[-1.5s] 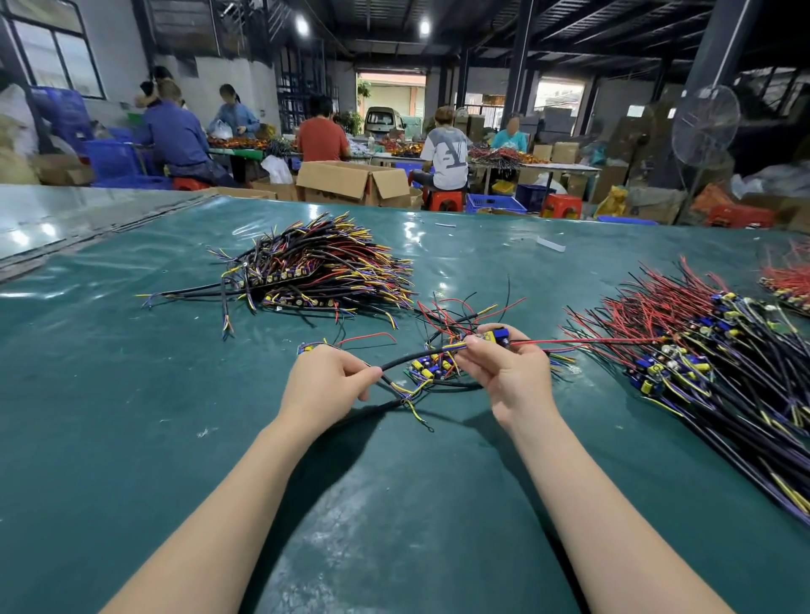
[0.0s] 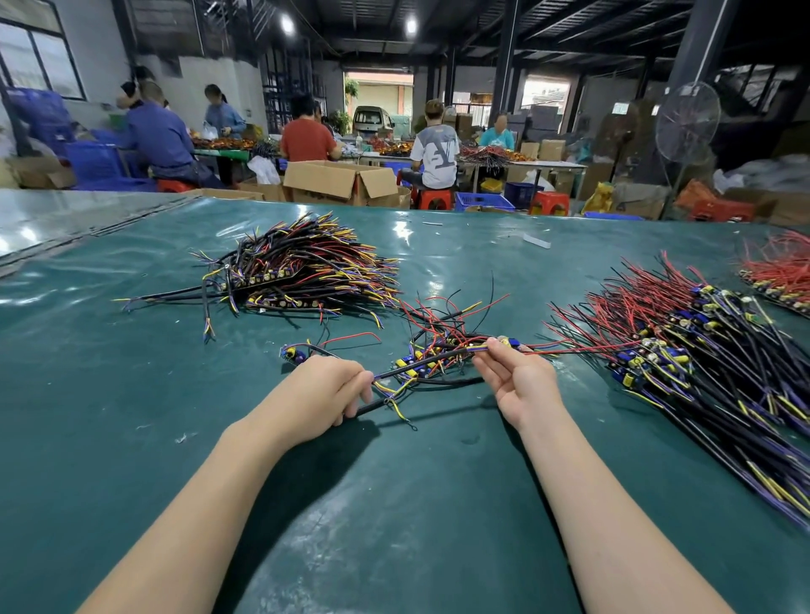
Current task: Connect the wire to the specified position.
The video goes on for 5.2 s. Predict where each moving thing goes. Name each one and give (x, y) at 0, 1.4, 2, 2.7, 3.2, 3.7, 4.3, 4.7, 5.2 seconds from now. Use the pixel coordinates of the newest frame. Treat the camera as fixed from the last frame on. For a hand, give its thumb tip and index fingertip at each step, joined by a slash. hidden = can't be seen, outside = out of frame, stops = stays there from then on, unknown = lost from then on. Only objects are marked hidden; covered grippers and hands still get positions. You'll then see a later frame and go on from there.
wired circuit module with black cable and red leads: (502, 343) (494, 338) (495, 340) (494, 342) (407, 374) (376, 391) (376, 389) (372, 374) (367, 372)
left hand: (363, 368)/(362, 401) (385, 363)/(392, 379) (367, 421)/(352, 441) (363, 410)/(346, 438) (393, 362)/(404, 371) (357, 343)/(364, 354) (367, 369)/(368, 354) (363, 355)/(364, 356) (286, 321)/(286, 330)
right hand: (481, 343)/(487, 341) (471, 338)/(479, 334) (477, 338)/(484, 334) (475, 340)/(477, 338) (393, 399)/(378, 384) (376, 410)/(384, 416) (377, 404)/(389, 416) (373, 390)/(381, 404) (376, 384)/(381, 401)

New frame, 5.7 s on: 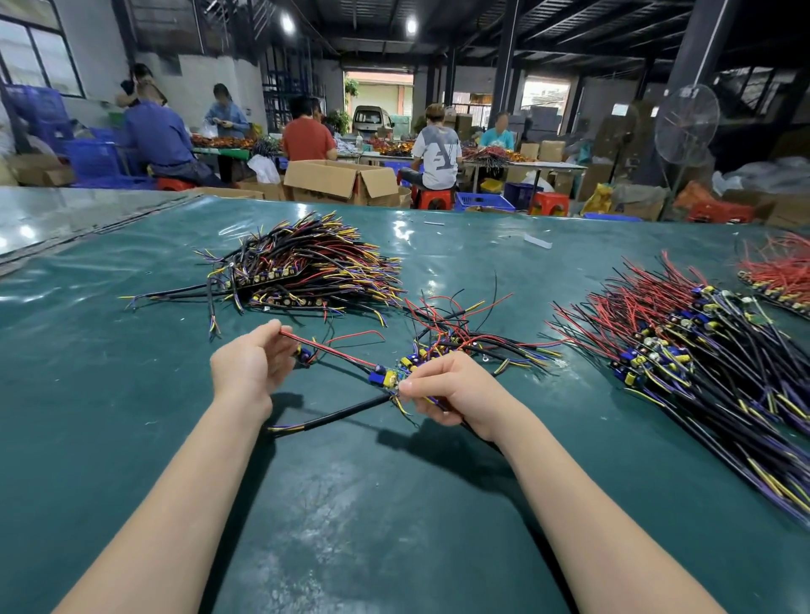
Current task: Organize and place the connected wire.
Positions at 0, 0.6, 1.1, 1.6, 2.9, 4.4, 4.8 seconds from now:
wired circuit module with black cable and red leads: (386, 377) (401, 367) (379, 372) (422, 341) (390, 364) (422, 356) (418, 360)
left hand: (280, 317)/(289, 325) (347, 327)/(361, 341) (296, 323)/(301, 328) (227, 326)/(250, 323) (380, 358)/(382, 368) (378, 386)/(381, 387) (379, 375)/(376, 377)
right hand: (396, 389)/(401, 403) (412, 381)/(416, 392) (391, 382)/(396, 398) (432, 356)/(438, 369) (391, 371)/(394, 364) (412, 387)/(409, 374) (429, 383)/(416, 379)

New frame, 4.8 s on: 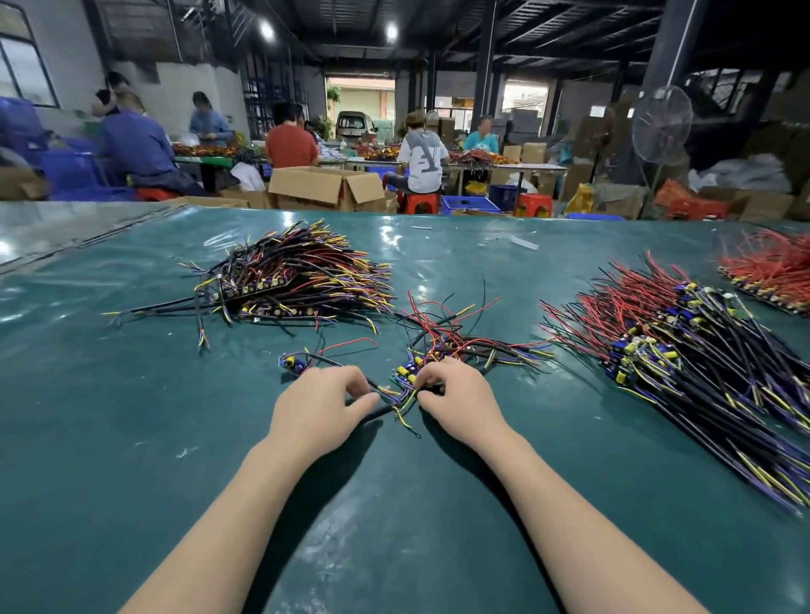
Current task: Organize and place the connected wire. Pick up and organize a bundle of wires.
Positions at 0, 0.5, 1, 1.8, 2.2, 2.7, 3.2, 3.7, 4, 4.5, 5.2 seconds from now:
wired circuit module with black cable and red leads: (292, 363) (301, 369) (293, 341) (339, 367) (376, 381) (406, 378) (429, 366) (384, 406) (389, 406) (396, 393) (399, 389)
left hand: (374, 385)/(371, 387) (309, 375)/(290, 361) (293, 339)/(295, 334) (333, 349)/(327, 364) (378, 361)/(370, 370) (401, 394)/(393, 421) (372, 423)/(370, 420) (400, 388)/(399, 401) (413, 414)/(407, 409) (408, 400)/(408, 398) (371, 339)/(426, 395)
right hand: (424, 390)/(411, 386) (428, 380)/(417, 385) (416, 378)/(405, 384) (419, 354)/(406, 356) (373, 377)/(381, 368) (413, 361)/(417, 359) (437, 352)/(448, 350) (392, 390)/(394, 381) (399, 402)/(402, 397) (406, 380)/(414, 375) (419, 368)/(433, 362)

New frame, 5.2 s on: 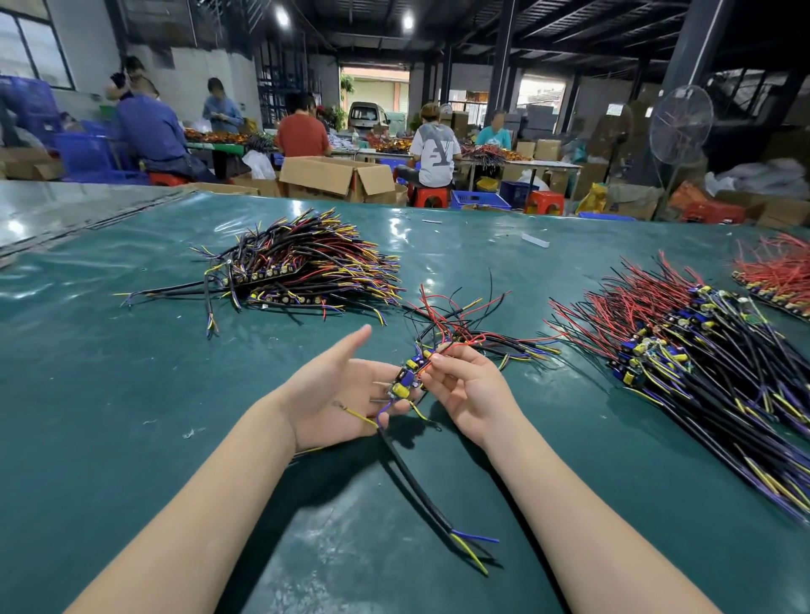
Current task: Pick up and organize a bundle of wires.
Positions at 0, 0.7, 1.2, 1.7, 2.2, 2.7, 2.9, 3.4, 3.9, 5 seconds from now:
wired circuit module with black cable and red leads: (405, 380) (383, 403) (392, 401) (387, 405) (389, 400) (390, 403) (393, 410) (391, 405) (391, 410) (388, 411)
left hand: (378, 329)/(431, 387) (393, 388)/(400, 395) (405, 392)/(400, 396) (399, 400)/(393, 403) (396, 390)/(403, 392) (403, 392)/(407, 403) (411, 403)/(414, 415) (416, 394)/(417, 407) (410, 398)/(428, 414) (410, 389)/(416, 415)
right hand: (425, 361)/(440, 355) (407, 359)/(409, 358) (417, 354)/(417, 354) (439, 344)/(434, 351) (454, 336)/(458, 339) (454, 337)/(460, 335) (472, 330)/(467, 337) (472, 332)/(479, 332) (445, 351)/(444, 347) (487, 317)/(474, 325)

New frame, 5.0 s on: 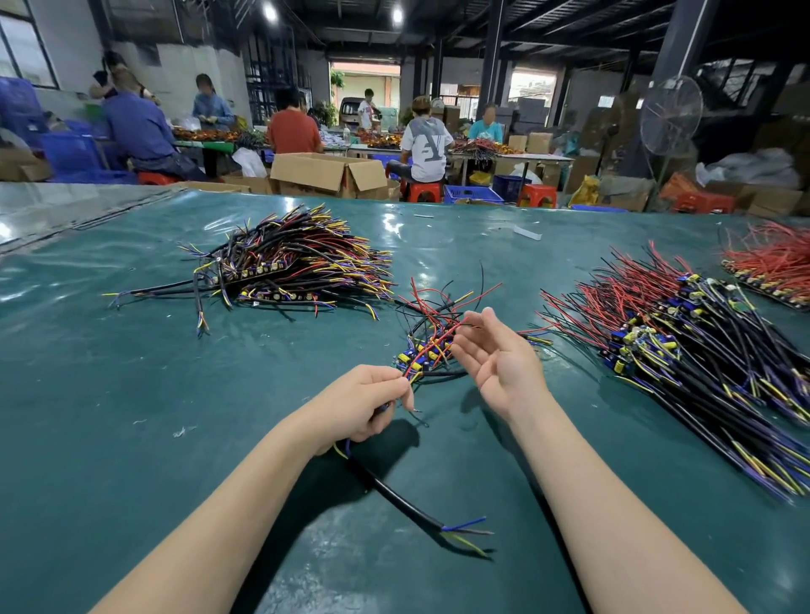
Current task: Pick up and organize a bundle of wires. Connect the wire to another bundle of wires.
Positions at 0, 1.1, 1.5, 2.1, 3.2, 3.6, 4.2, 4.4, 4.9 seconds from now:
wired circuit module with black cable and red leads: (381, 404) (390, 379) (392, 398) (386, 396) (384, 390) (386, 387) (395, 379) (388, 389) (385, 399)
left hand: (403, 382)/(409, 408) (396, 391)/(393, 374) (394, 405)/(394, 383) (401, 374)/(414, 391) (393, 376)/(409, 384) (388, 379)/(399, 371) (395, 373)/(401, 368) (388, 377)/(391, 372) (397, 383)/(407, 396)
right hand: (479, 309)/(466, 316) (400, 369)/(406, 364) (441, 343)/(449, 338) (458, 330)/(462, 325) (424, 342)/(421, 341) (406, 355)/(402, 358) (401, 360)/(405, 357) (407, 352)/(409, 354) (411, 349)/(406, 356)

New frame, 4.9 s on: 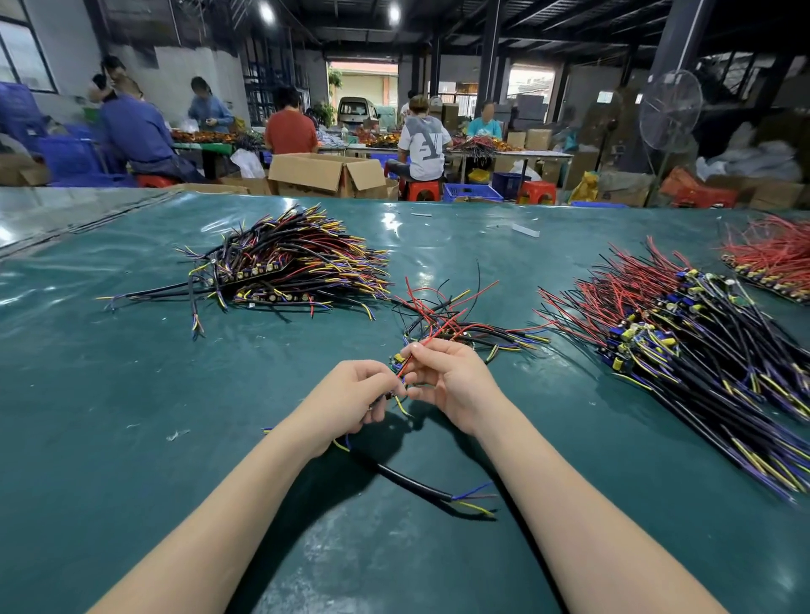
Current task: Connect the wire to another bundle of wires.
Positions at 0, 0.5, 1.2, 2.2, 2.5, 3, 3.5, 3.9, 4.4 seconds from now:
wired circuit module with black cable and red leads: (380, 399) (381, 394) (374, 400) (349, 390) (355, 396) (333, 395) (340, 395) (333, 401) (332, 402)
left hand: (391, 383)/(401, 396) (388, 374)/(397, 392) (404, 385)/(404, 400) (369, 366)/(380, 384) (374, 379)/(375, 395) (369, 376)/(372, 393) (362, 369)/(373, 398) (382, 389)/(367, 412) (374, 393)/(353, 411)
right hand: (405, 348)/(400, 356) (391, 366)/(396, 370) (403, 383)/(414, 386) (386, 364)/(388, 370) (378, 366)/(376, 365) (421, 354)/(426, 348) (365, 380)/(374, 391) (391, 393)/(404, 409) (398, 393)/(419, 400)

